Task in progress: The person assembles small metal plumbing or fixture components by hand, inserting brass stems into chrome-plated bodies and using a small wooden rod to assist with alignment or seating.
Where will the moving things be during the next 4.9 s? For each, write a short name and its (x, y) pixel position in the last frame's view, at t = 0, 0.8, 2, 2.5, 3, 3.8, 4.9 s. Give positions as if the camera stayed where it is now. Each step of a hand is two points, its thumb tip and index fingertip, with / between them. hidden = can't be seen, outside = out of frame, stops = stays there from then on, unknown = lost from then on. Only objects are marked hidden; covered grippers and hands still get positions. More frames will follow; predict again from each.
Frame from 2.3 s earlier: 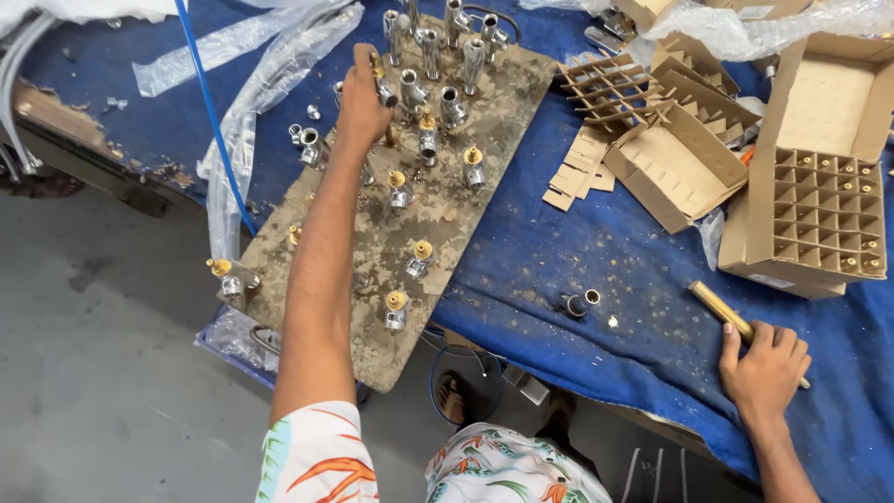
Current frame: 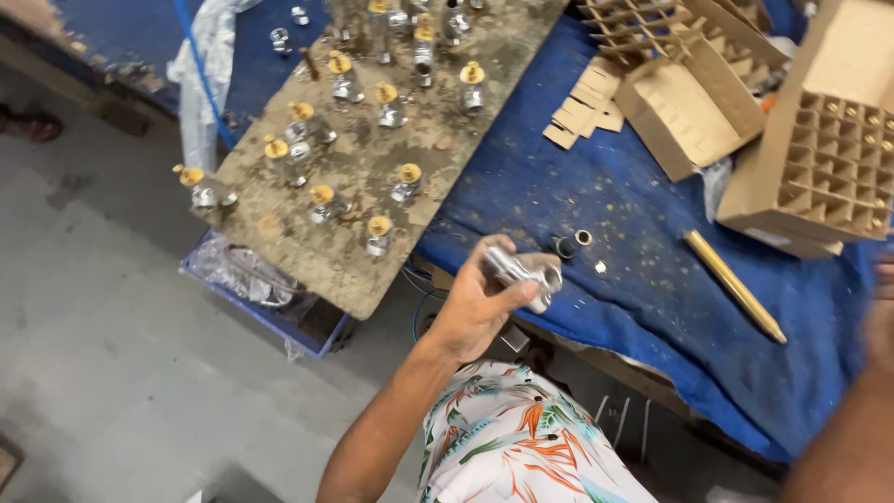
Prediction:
brass-coloured rod: (735, 286) (735, 286) (731, 284) (695, 317) (645, 295) (655, 316) (693, 333)
chrome tap body: (521, 272) (543, 283) (595, 227) (578, 249) (575, 240) hidden hidden
left hand: (532, 288)/(519, 247) (560, 295)/(538, 261) (593, 257)/(605, 223) (588, 265)/(599, 235) (578, 270)/(589, 246) (706, 272)/(679, 226) (637, 288)/(619, 258)

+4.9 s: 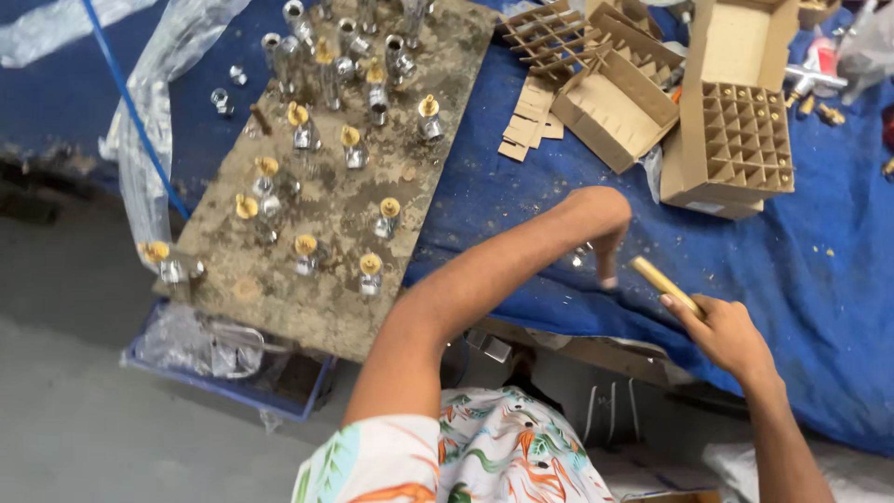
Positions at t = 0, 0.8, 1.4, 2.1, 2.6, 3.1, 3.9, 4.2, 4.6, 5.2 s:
brass-coloured rod: (682, 300) (673, 266) (669, 258) (709, 263) (712, 265) (768, 255) stops
chrome tap body: hidden (213, 74) (262, 112) hidden hidden hidden (323, 114) stops
chrome tap body: (278, 63) (278, 63) (278, 63) hidden hidden (285, 79) (692, 152) (692, 213) (724, 238) (722, 228)
brass valve stem: hidden (181, 57) hidden hidden hidden hidden (318, 96) stops
brass valve stem: hidden hidden hidden hidden hidden hidden (741, 224) (652, 265) (638, 283) (618, 272)
left hand: (622, 271)/(597, 248) (250, 67)/(186, 37) (291, 100)/(256, 78) (276, 72)/(249, 66) (315, 102)/(270, 69) (280, 95)/(250, 93) (552, 204)/(535, 163) (609, 221)/(590, 209) (632, 254)/(605, 226) (609, 249)/(586, 223)
right hand: (665, 297)/(688, 317) (645, 261)/(675, 251) (654, 263)/(684, 258) (657, 267)/(688, 258) (663, 274)/(693, 265) (744, 239)/(760, 233) (768, 222)/(756, 209) (650, 274)/(661, 251) (640, 249)/(630, 257) (620, 268)/(614, 276)

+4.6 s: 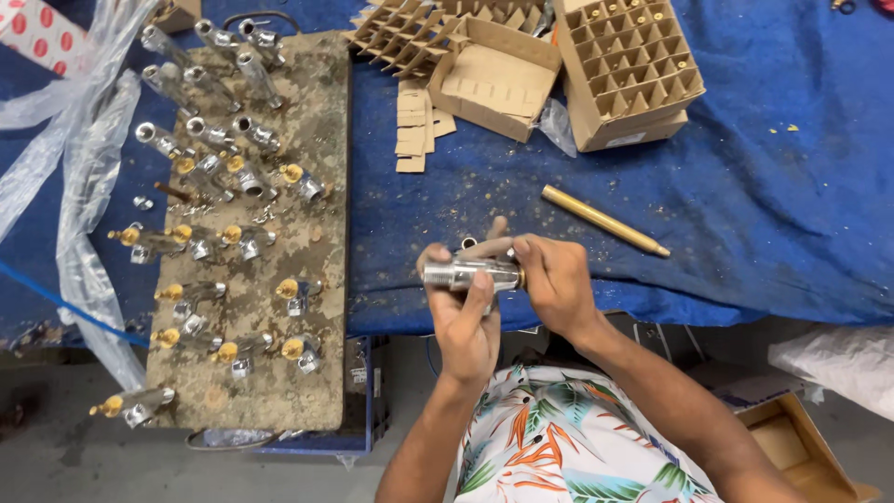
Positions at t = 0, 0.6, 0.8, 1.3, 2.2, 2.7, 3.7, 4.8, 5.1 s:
brass-coloured rod: (605, 221) (605, 221) (605, 221) (596, 224) (581, 237) (542, 269) (529, 266) stops
chrome tap body: (469, 275) (449, 274) (446, 267) (430, 232) (458, 236) (458, 235) (440, 233) hidden hidden
brass valve stem: (521, 278) (491, 278) (498, 273) hidden hidden hidden hidden hidden hidden
left hand: (475, 269)/(445, 246) (447, 274)/(424, 251) (449, 266)/(426, 248) (456, 229)/(435, 212) (480, 235)/(455, 224) (472, 239)/(462, 234) (474, 237)/(462, 224) (524, 193)/(513, 173) (531, 190)/(513, 169)
right hand: (509, 243)/(506, 253) (486, 276)/(493, 281) (496, 281)/(500, 275) (573, 225)/(581, 241) (582, 246)/(583, 238) (546, 271)/(545, 273) (522, 256)/(528, 260) (513, 268)/(545, 268) (510, 260)/(541, 264)

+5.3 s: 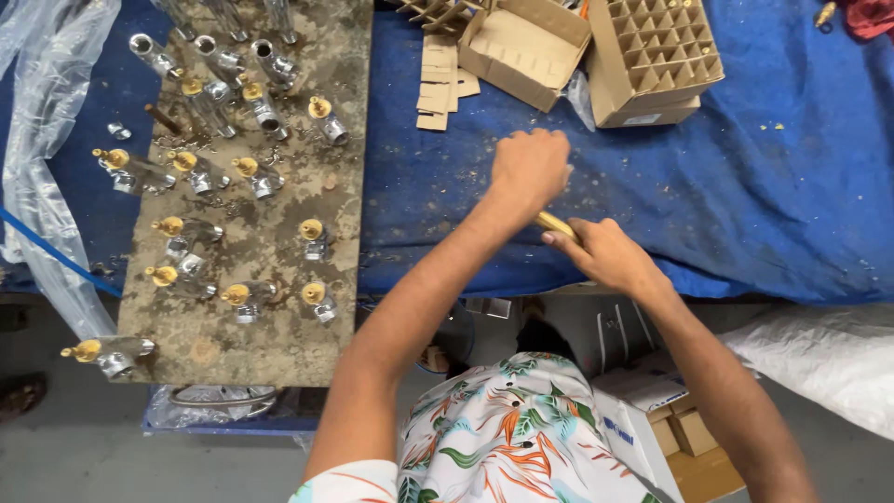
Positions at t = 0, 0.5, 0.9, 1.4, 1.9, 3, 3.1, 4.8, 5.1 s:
brass-coloured rod: (576, 238) (628, 204) (614, 205) (599, 197) (605, 195) (637, 201) stops
chrome tap body: hidden (494, 184) (159, 31) (104, 57) hidden hidden hidden hidden hidden
chrome tap body: (154, 56) (154, 56) (154, 56) (154, 56) (154, 56) (248, 167) hidden hidden hidden
brass valve stem: hidden hidden outside (66, 41) hidden hidden hidden hidden hidden
brass valve stem: hidden hidden hidden hidden hidden (671, 87) (635, 84) hidden hidden
left hand: (566, 172)/(550, 151) (525, 197)/(495, 185) outside (151, 55)/(71, 47) (173, 51)/(128, 23) (259, 11)/(232, 18) (315, 0)/(290, 4) unknown
right hand: (552, 237)/(575, 245) (589, 205)/(613, 208) (588, 206)/(603, 194) (589, 202)/(605, 192) (590, 202)/(607, 194) (661, 93)/(667, 85) (638, 91)/(647, 85) (544, 275)/(551, 279) (528, 261)/(531, 265)

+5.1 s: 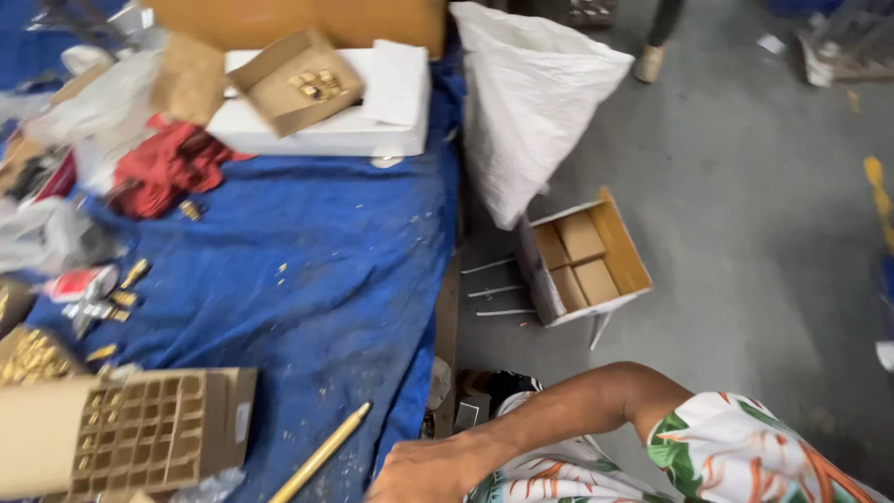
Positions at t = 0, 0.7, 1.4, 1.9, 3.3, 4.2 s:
brass-coloured rod: (319, 457) (292, 462) (323, 438) outside outside outside
left hand: (322, 459)/(315, 461) outside outside outside outside (239, 496)/(220, 502)
right hand: outside (330, 421)/(324, 406) (327, 410)/(344, 415) outside outside/(351, 499) outside/(364, 473)

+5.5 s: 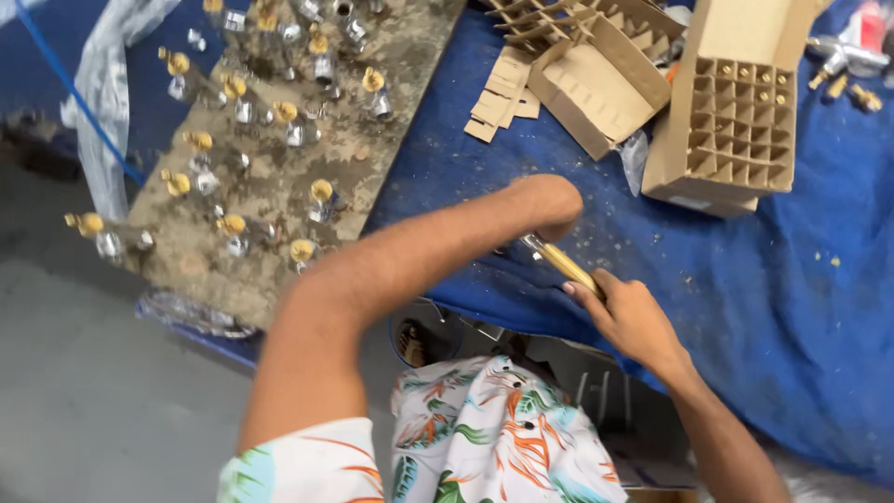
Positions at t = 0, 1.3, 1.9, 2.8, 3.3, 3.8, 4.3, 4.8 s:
brass-coloured rod: (587, 281) (584, 216) (587, 223) (595, 214) stops
chrome tap body: (528, 243) outside hidden hidden (255, 15) hidden hidden hidden
chrome tap body: outside outside outside (384, 16) (455, 337) (435, 339) (441, 326) (437, 340)
brass valve stem: hidden outside hidden hidden (233, 1) hidden hidden hidden
brass valve stem: hidden (754, 88) (754, 88) (757, 81) (758, 79) (671, 157) (487, 321) (509, 325)
left hand: (556, 236)/(547, 226) outside (323, 1)/outside outside/(345, 7) (407, 298)/(449, 281) (422, 283)/(458, 262) (485, 320)/(487, 296) (489, 317)/(486, 303)
right hand: (568, 283)/(591, 291) (563, 211)/(583, 217) (566, 215)/(586, 222) (736, 146)/(748, 142) (745, 78)/(749, 72) unknown

